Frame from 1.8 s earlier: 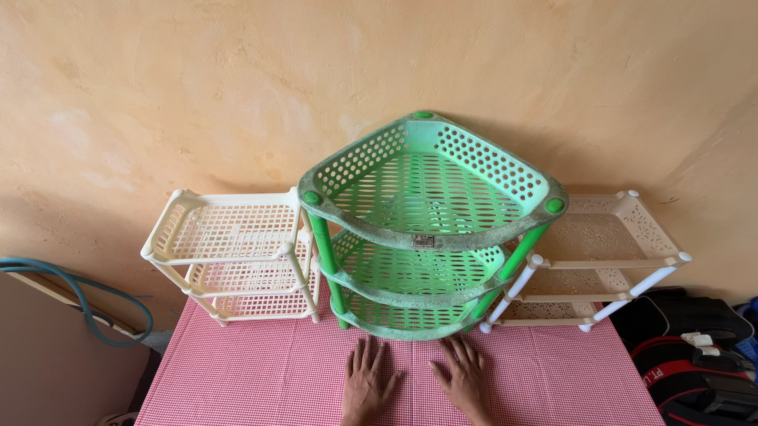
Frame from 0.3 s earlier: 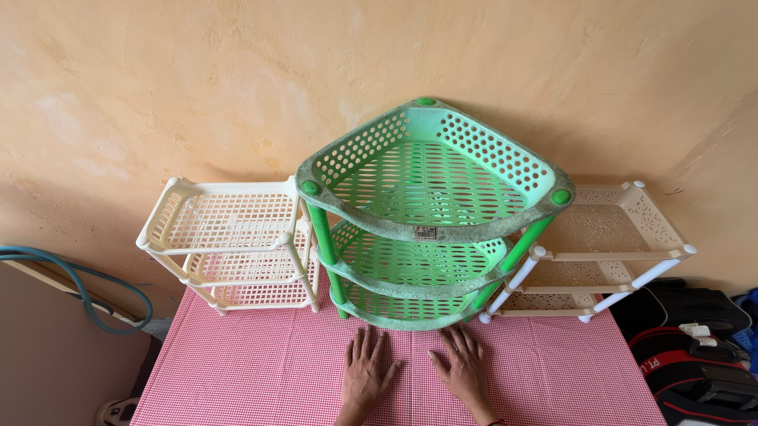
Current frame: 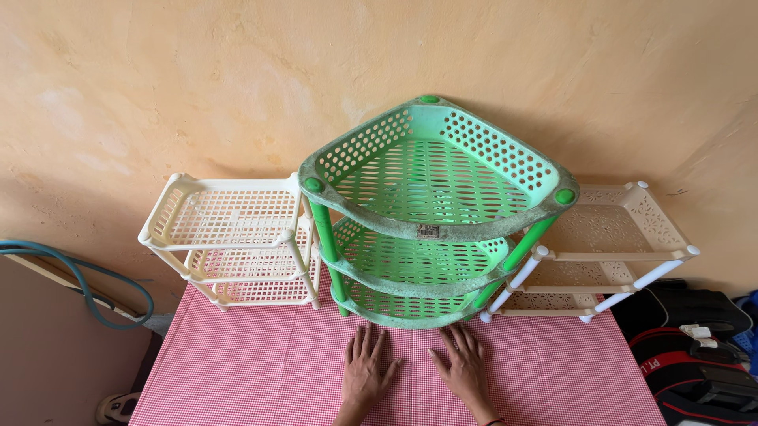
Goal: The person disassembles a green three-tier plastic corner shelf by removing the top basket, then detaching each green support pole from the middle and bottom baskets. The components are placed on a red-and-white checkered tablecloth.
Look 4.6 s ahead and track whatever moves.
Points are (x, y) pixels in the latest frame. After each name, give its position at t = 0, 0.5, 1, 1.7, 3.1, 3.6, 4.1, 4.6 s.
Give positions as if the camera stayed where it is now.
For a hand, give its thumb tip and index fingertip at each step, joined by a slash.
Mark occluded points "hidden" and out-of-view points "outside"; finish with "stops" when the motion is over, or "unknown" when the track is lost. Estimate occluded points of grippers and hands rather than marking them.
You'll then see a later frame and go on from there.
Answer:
green plastic corner shelf with poles: (418, 254) (418, 254) (418, 254) (418, 254) (417, 264) (423, 290) stops
left hand: (401, 359)/(379, 329) (398, 361)/(381, 337) (389, 359)/(379, 339) (384, 356)/(380, 341) (328, 264)/(313, 237) (326, 272)/(314, 249) (333, 274)/(319, 250) (329, 274)/(332, 263)
right hand: (431, 354)/(444, 332) (430, 354)/(441, 329) (429, 352)/(440, 327) (434, 343)/(442, 328) (517, 270)/(550, 238) (544, 286)/(572, 252) (544, 283)/(566, 249) (543, 280)/(563, 250)

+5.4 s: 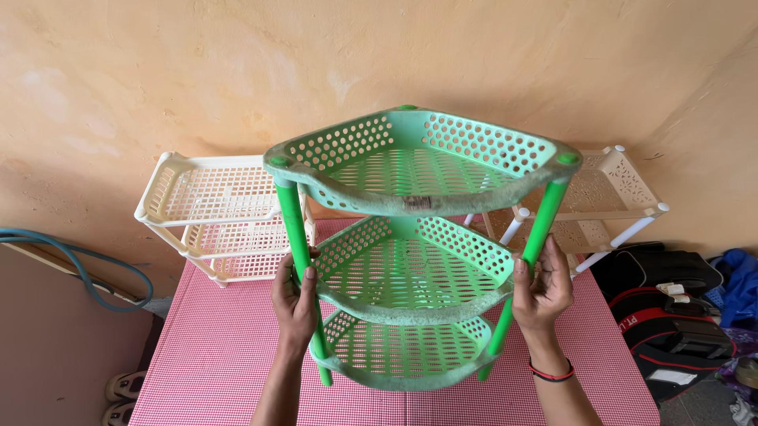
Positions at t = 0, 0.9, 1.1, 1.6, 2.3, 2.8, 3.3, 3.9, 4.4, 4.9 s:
green plastic corner shelf with poles: (410, 272) (407, 275) (401, 274) (381, 252) (402, 262) (425, 262) (429, 263) (427, 264) (404, 256) (401, 264)
green triangular basket with label: (417, 163) (430, 176) (411, 171) (394, 173) (401, 165) (437, 162) (450, 163) (446, 164) (421, 157) (408, 164)
left hand: (310, 268)/(311, 253) (358, 306)/(335, 289) (372, 309)/(350, 299) (413, 308)/(389, 295) (354, 279)/(318, 249) (349, 265)/(339, 232) (366, 304)/(354, 262) (379, 325)/(374, 279) (393, 321)/(377, 280) (432, 324)/(405, 293)
right hand: (521, 263)/(549, 235) (488, 269)/(515, 235) (449, 292)/(470, 253) (398, 334)/(406, 288) (455, 296)/(453, 274) (515, 285)/(512, 261) (520, 256)/(519, 242) (520, 238)/(513, 224) (513, 252)/(530, 224) (443, 304)/(443, 265)

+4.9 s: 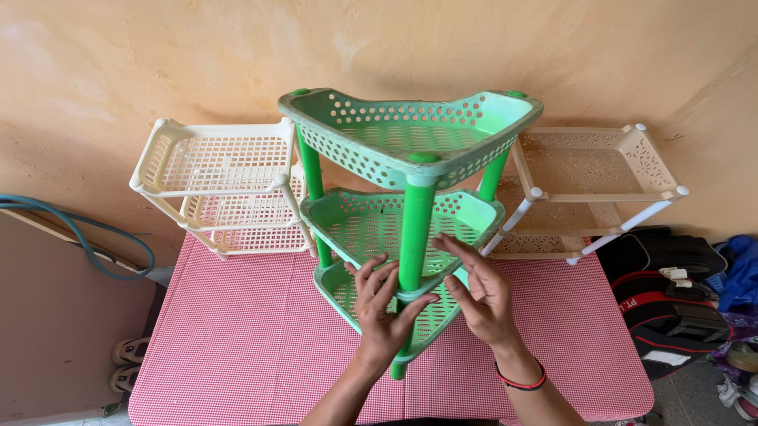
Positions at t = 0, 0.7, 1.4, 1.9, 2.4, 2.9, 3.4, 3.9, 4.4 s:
green plastic corner shelf with poles: (403, 239) (405, 240) (404, 245) (407, 256) (410, 259) (411, 253) (410, 248) (408, 244) (413, 247)
green triangular basket with label: (411, 136) (414, 138) (414, 148) (423, 145) (432, 148) (429, 141) (434, 142) stops
left hand: (434, 298)/(408, 267) (403, 294)/(373, 246) (337, 222)/(299, 189) (312, 227)/(302, 200) (314, 258)/(299, 225) (325, 273)/(308, 238) (328, 271)/(309, 234) (327, 266)/(315, 229) (333, 272)/(322, 234)
right hand: (446, 278)/(448, 240) (420, 275)/(437, 226) (419, 288)/(441, 244) (475, 278)/(494, 234) (500, 270)/(507, 236) (508, 240)/(524, 200) (502, 238)/(517, 208) (501, 232)/(518, 200) (505, 232)/(522, 197)

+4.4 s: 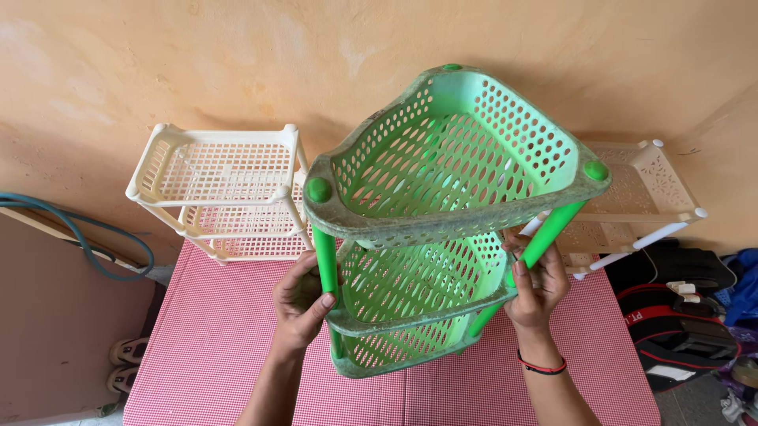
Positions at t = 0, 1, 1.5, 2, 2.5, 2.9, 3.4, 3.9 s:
green plastic corner shelf with poles: (420, 275) (422, 273) (398, 255) (411, 256) (418, 273) (417, 276) (418, 248) (417, 236)
green triangular basket with label: (450, 163) (436, 149) (426, 145) (460, 165) (445, 173) (445, 174) (429, 161) (428, 151)
left hand: (334, 298)/(323, 257) (347, 310)/(326, 269) (407, 321)/(376, 317) (447, 343)/(425, 331) (332, 224)/(298, 198) (324, 224)/(314, 199) (322, 230)/(304, 208) (329, 229)/(309, 209)
right hand: (519, 261)/(539, 224) (516, 280)/(539, 247) (443, 334)/(448, 289) (452, 315)/(442, 291) (501, 318)/(491, 289) (536, 306)/(531, 270) (534, 253)/(540, 223) (530, 224)/(536, 194)

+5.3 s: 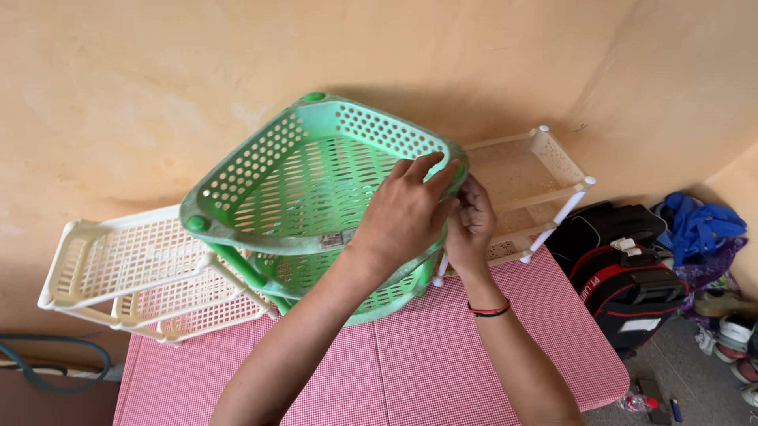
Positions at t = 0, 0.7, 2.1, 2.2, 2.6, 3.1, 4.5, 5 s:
left hand: (452, 204)/(456, 159) (455, 194)/(461, 151) (329, 245)/(319, 227) (283, 253)/(269, 244) (231, 250)/(185, 232) (229, 251)/(194, 227) (190, 186)/(160, 147) (298, 126)/(282, 74)
right hand: (452, 198)/(463, 171) (450, 198)/(463, 167) (447, 217)/(460, 202) (423, 228)/(425, 224) (258, 274)/(239, 237) (215, 257)/(191, 216) (309, 152)/(298, 112) (354, 114)/(348, 75)

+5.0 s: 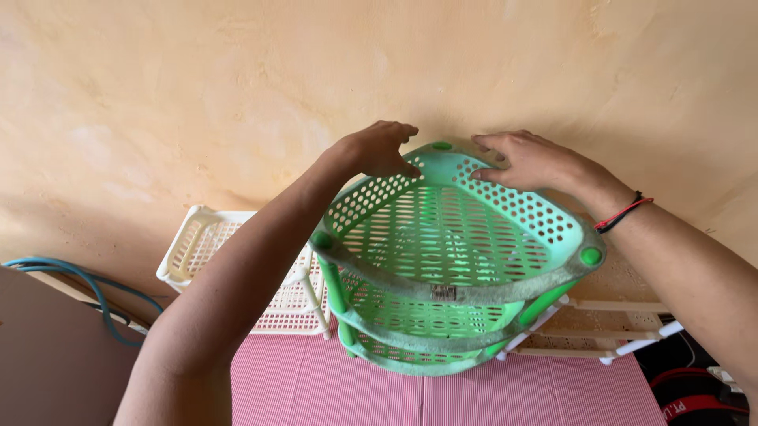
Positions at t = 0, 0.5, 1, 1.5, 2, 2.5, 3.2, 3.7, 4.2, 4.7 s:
green triangular basket with label: (448, 227) (453, 236) (455, 236) (453, 235) (448, 227) (448, 227) (445, 218) (439, 218) (448, 211) (459, 226)
left hand: (417, 176)/(414, 126) (435, 177)/(430, 145) (440, 175)/(436, 154) (435, 170)/(441, 145) (416, 190)/(418, 140) (338, 217)/(330, 181) (315, 227)/(337, 223) (300, 226)/(324, 233) (304, 228)/(329, 237) (293, 265)/(320, 260)
right hand: (474, 177)/(474, 141) (460, 176)/(463, 159) (456, 174)/(461, 169) (463, 169)/(464, 159) (488, 189)/(481, 154) (566, 234)/(565, 196) (574, 254)/(583, 212) (552, 268)/(581, 207) (554, 267)/(597, 207) (582, 299)/(639, 241)

